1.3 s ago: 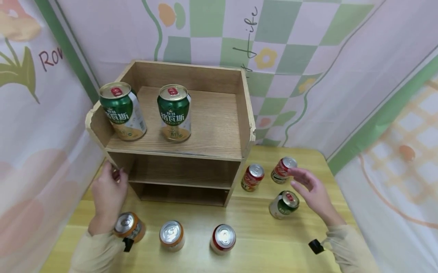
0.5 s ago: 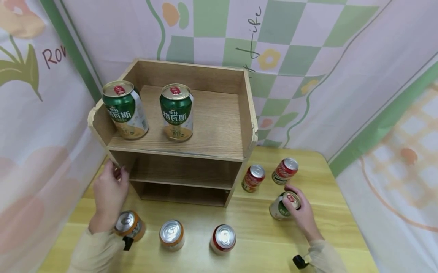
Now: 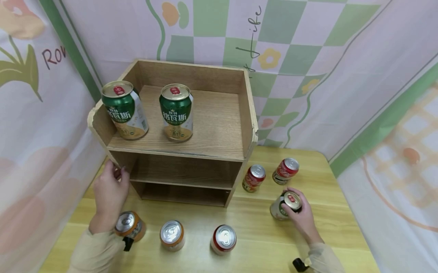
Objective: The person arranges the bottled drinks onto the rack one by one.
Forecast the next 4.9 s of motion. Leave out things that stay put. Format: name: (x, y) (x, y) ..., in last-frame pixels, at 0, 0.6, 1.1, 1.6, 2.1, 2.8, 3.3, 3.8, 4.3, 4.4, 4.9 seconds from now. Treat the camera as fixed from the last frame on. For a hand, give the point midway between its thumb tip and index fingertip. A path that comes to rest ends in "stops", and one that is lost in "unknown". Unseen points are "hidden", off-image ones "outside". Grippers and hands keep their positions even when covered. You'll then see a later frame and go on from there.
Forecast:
green kvass can: (285, 206) (286, 206) (286, 205) (285, 205) (283, 204) (285, 201) (290, 191) (300, 176) (306, 156) (307, 152) (316, 132)
right hand: (294, 196) (294, 197) (294, 196) (294, 194) (292, 193) (293, 187) (297, 178) (304, 160) (310, 138) (312, 133) (319, 110)

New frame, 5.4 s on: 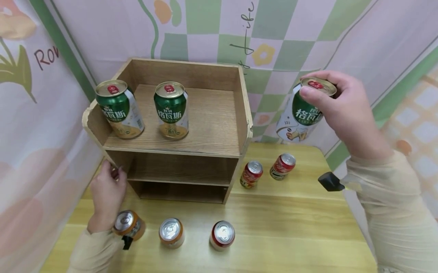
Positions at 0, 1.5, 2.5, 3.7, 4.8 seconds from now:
green kvass can: (306, 109) (226, 97) (220, 112) stops
right hand: (310, 86) (224, 73) (218, 93) (218, 93) (221, 89)

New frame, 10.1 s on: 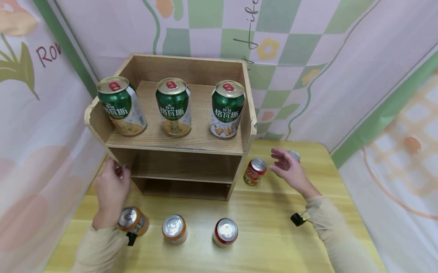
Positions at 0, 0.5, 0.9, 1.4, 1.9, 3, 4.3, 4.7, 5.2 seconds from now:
red Coca-Cola can: (255, 172) (255, 172) (255, 172) (255, 171) (254, 171) (255, 171) (266, 175) (269, 179) (266, 186)
right hand: (280, 158) (275, 165) (268, 165) (264, 164) (263, 163) (263, 163) (274, 166) (277, 170) (275, 178)

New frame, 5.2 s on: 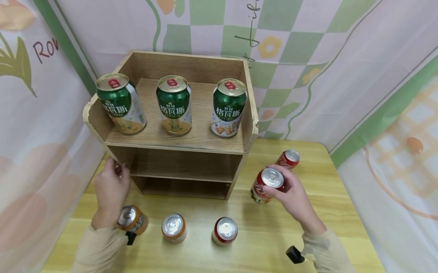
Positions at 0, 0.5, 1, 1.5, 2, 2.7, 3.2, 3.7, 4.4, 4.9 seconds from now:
red Coca-Cola can: (267, 186) (256, 193) (235, 194) (212, 185) (199, 179) (180, 171) (166, 167) (158, 165) (148, 162) (144, 162)
right hand: (275, 177) (263, 185) (240, 186) (215, 177) (201, 171) (182, 163) (169, 153) (160, 150) (148, 146) (143, 144)

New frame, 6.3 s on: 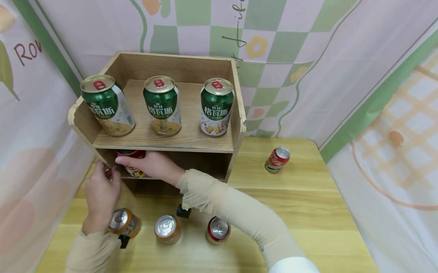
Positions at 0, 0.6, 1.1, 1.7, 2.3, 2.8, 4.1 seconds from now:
right hand: (130, 147) (149, 155) (163, 173) (186, 183) (224, 186) (272, 171) (284, 149)

